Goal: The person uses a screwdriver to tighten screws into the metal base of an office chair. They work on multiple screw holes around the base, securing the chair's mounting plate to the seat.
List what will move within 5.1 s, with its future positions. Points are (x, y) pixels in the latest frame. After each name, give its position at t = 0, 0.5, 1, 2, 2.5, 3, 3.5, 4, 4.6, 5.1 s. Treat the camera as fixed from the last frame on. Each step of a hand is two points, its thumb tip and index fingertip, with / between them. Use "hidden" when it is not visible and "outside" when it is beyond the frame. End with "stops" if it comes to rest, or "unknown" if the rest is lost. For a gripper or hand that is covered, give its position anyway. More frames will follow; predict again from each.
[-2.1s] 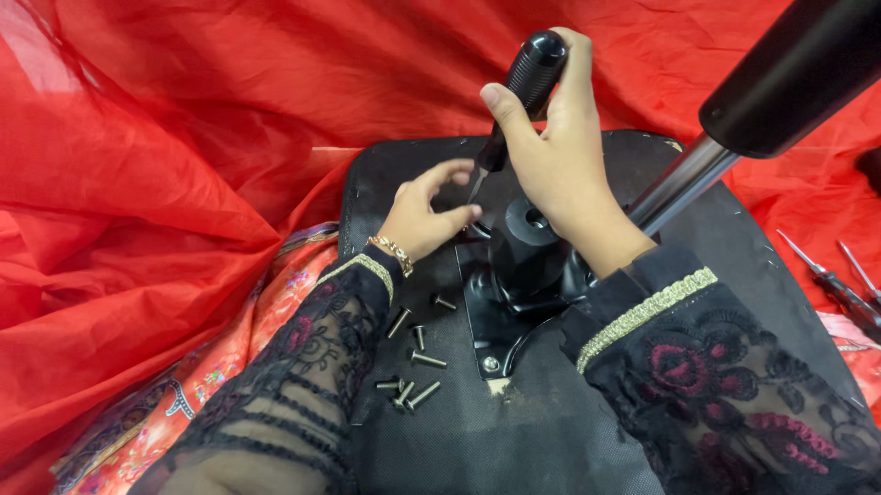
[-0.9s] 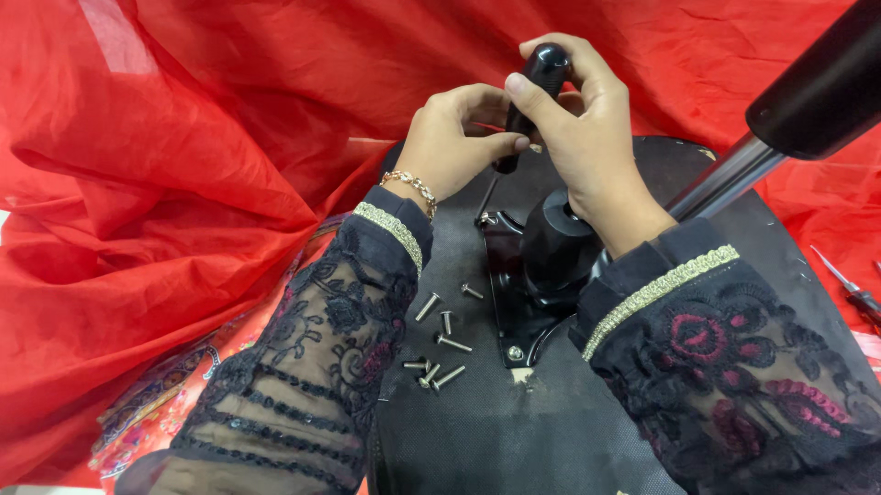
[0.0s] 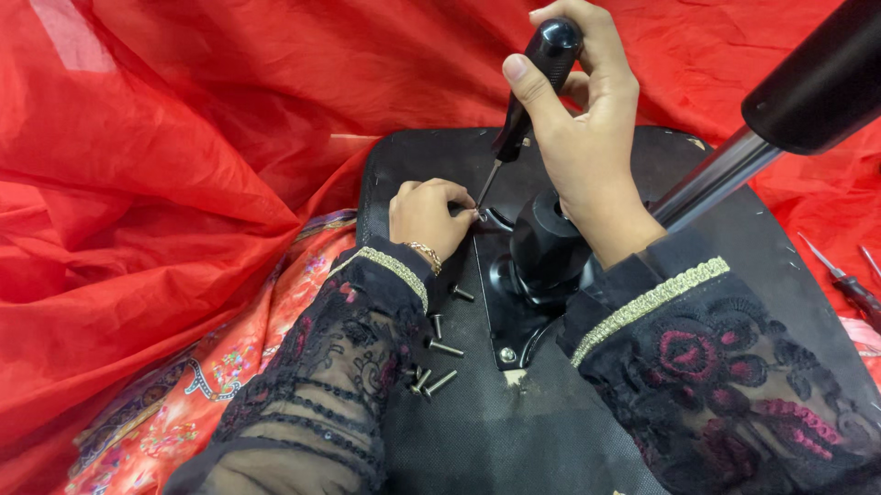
silver screw: (480, 214) (483, 215) (483, 212) (482, 217) (485, 224) (491, 227) (492, 228) (486, 222) stops
left hand: (473, 213)/(470, 208) (481, 213)/(480, 206) (481, 212)/(479, 205) (465, 212)/(482, 208) (530, 130)/(534, 73) (528, 131)/(540, 83) (528, 146)/(521, 113) (533, 143)/(526, 103) (520, 135)/(527, 108) (526, 145)/(514, 112)
right hand: (508, 63)/(536, 36) (510, 57)/(540, 35) (515, 58)/(547, 30) (518, 78)/(541, 27) (516, 96)/(543, 18) (509, 93)/(565, 54) (514, 99)/(540, 58) (520, 95)/(552, 56) (509, 99)/(553, 63) (525, 109)/(554, 67)

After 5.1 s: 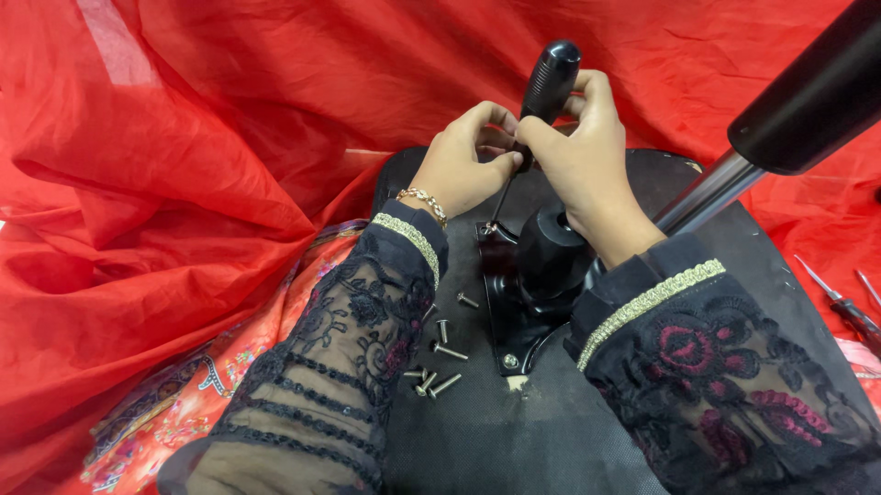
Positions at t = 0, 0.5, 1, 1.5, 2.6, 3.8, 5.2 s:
left hand: (527, 159)/(516, 129) (523, 158)/(523, 132) (525, 168)/(514, 132) (490, 231)/(491, 215) (485, 228)/(489, 213) (491, 225)/(491, 214) (493, 226)/(492, 209)
right hand: (526, 126)/(552, 89) (518, 119)/(529, 92) (514, 116)/(540, 96) (501, 127)/(534, 90) (501, 115)/(531, 89) (501, 126)/(531, 91) (497, 113)/(528, 94)

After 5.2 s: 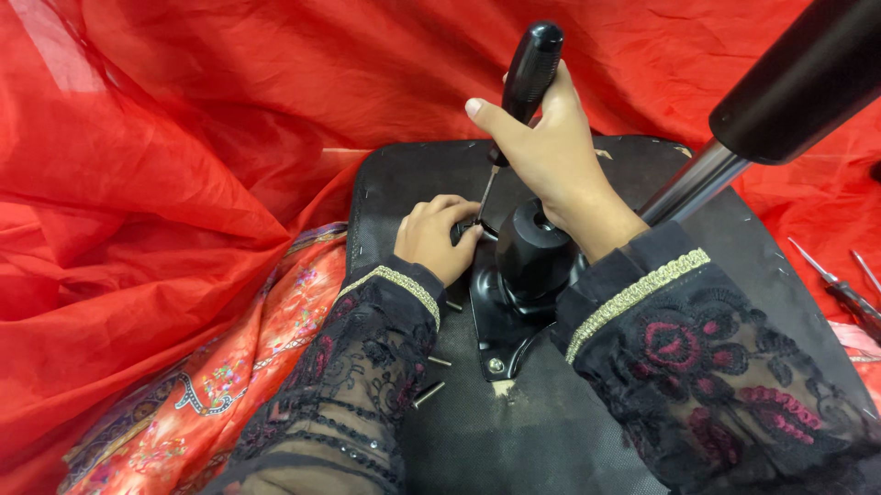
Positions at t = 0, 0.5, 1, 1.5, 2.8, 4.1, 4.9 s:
black-handled screwdriver: (515, 114) (519, 115) (513, 116) (513, 115) (523, 117) (504, 116) (491, 118)
left hand: (480, 228)/(478, 210) (481, 232)/(471, 217) (481, 232)/(464, 227) (480, 231)/(465, 224) (483, 236)/(467, 221) stops
right hand: (479, 112)/(511, 90) (487, 98)/(517, 75) (487, 110)/(518, 82) (503, 111)/(536, 55) (501, 92)/(545, 37) (479, 87)/(524, 14) (491, 97)/(517, 8)

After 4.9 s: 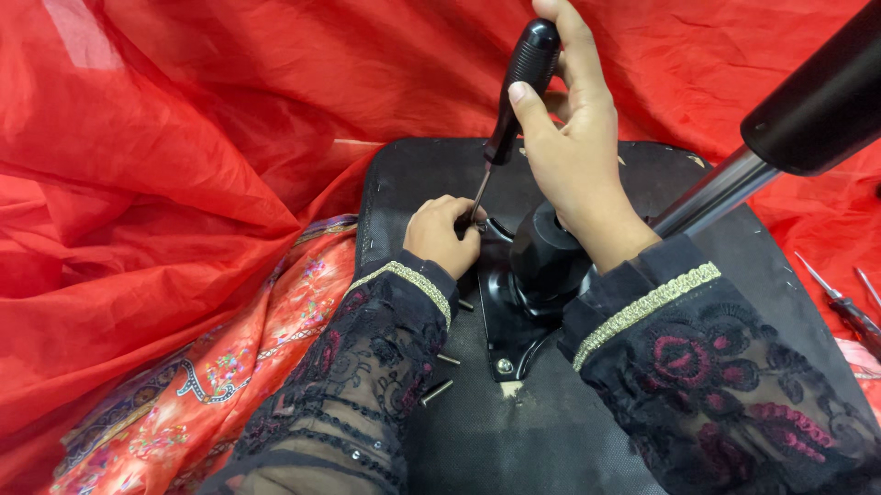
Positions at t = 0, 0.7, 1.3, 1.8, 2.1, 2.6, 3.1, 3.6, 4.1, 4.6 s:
black-handled screwdriver: (511, 113) (527, 119) (528, 118) (524, 118) (519, 110) (524, 108) (517, 108) (528, 110) (530, 114) (523, 112)
left hand: (475, 225)/(479, 215) (480, 224)/(479, 197) (480, 221)/(484, 206) (484, 225)/(478, 218) (488, 225)/(486, 210) (483, 229)/(483, 211) (489, 228)/(476, 218) (488, 227)/(480, 217) (486, 228)/(488, 217) (492, 228)/(476, 221)
right hand: (512, 92)/outside (518, 75)/(556, 27) (512, 72)/(561, 21) (510, 84)/(547, 52) (509, 86)/outside (514, 96)/(596, 3) (514, 97)/(581, 15) (528, 90)/(571, 15) (526, 90)/(571, 16) (518, 84)/(582, 12)

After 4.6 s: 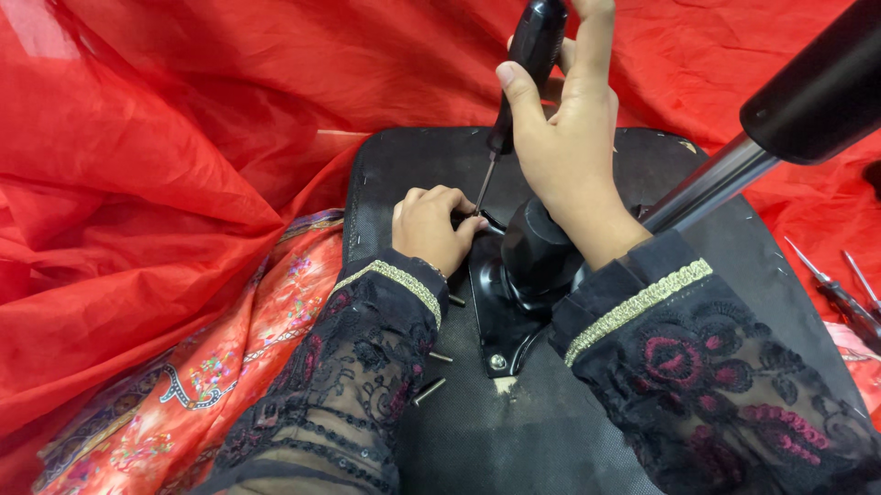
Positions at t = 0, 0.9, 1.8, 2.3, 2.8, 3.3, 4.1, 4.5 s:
black-handled screwdriver: (515, 99) (526, 103) (519, 102) (517, 102) (520, 100) (513, 103) (541, 103) (565, 111)
right hand: (509, 70)/outside (507, 64)/outside (505, 70)/outside (521, 78)/outside (524, 75)/(566, 5) (515, 63)/outside (553, 43)/(596, 7) (586, 65)/(624, 37)

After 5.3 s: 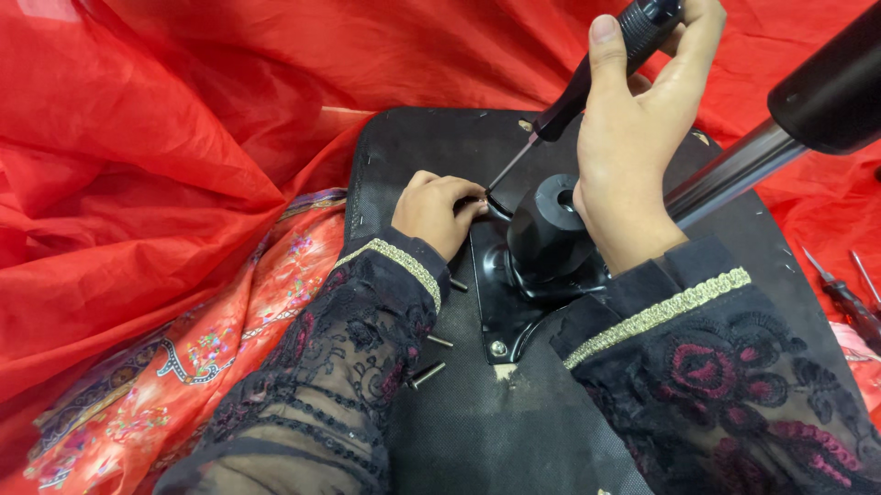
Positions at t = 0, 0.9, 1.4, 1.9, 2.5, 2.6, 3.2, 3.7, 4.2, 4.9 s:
black-handled screwdriver: (584, 87) (541, 86) (537, 90) (542, 87) (543, 88) (540, 84) (541, 84) (540, 85) (564, 80) (723, 113)
left hand: (487, 205)/(481, 191) (487, 213)/(482, 189) (488, 208)/(479, 194) (484, 203)/(486, 190) (488, 206)/(480, 198) (488, 205)/(478, 198) (466, 212)/(486, 186) (470, 197)/(477, 190) (477, 198)/(479, 188) (472, 208)/(479, 167)
right hand: (599, 26)/outside (529, 66)/outside (522, 59)/outside (535, 75)/outside (527, 56)/outside (524, 57)/outside (533, 61)/outside (557, 67)/outside (571, 56)/outside (760, 72)/outside

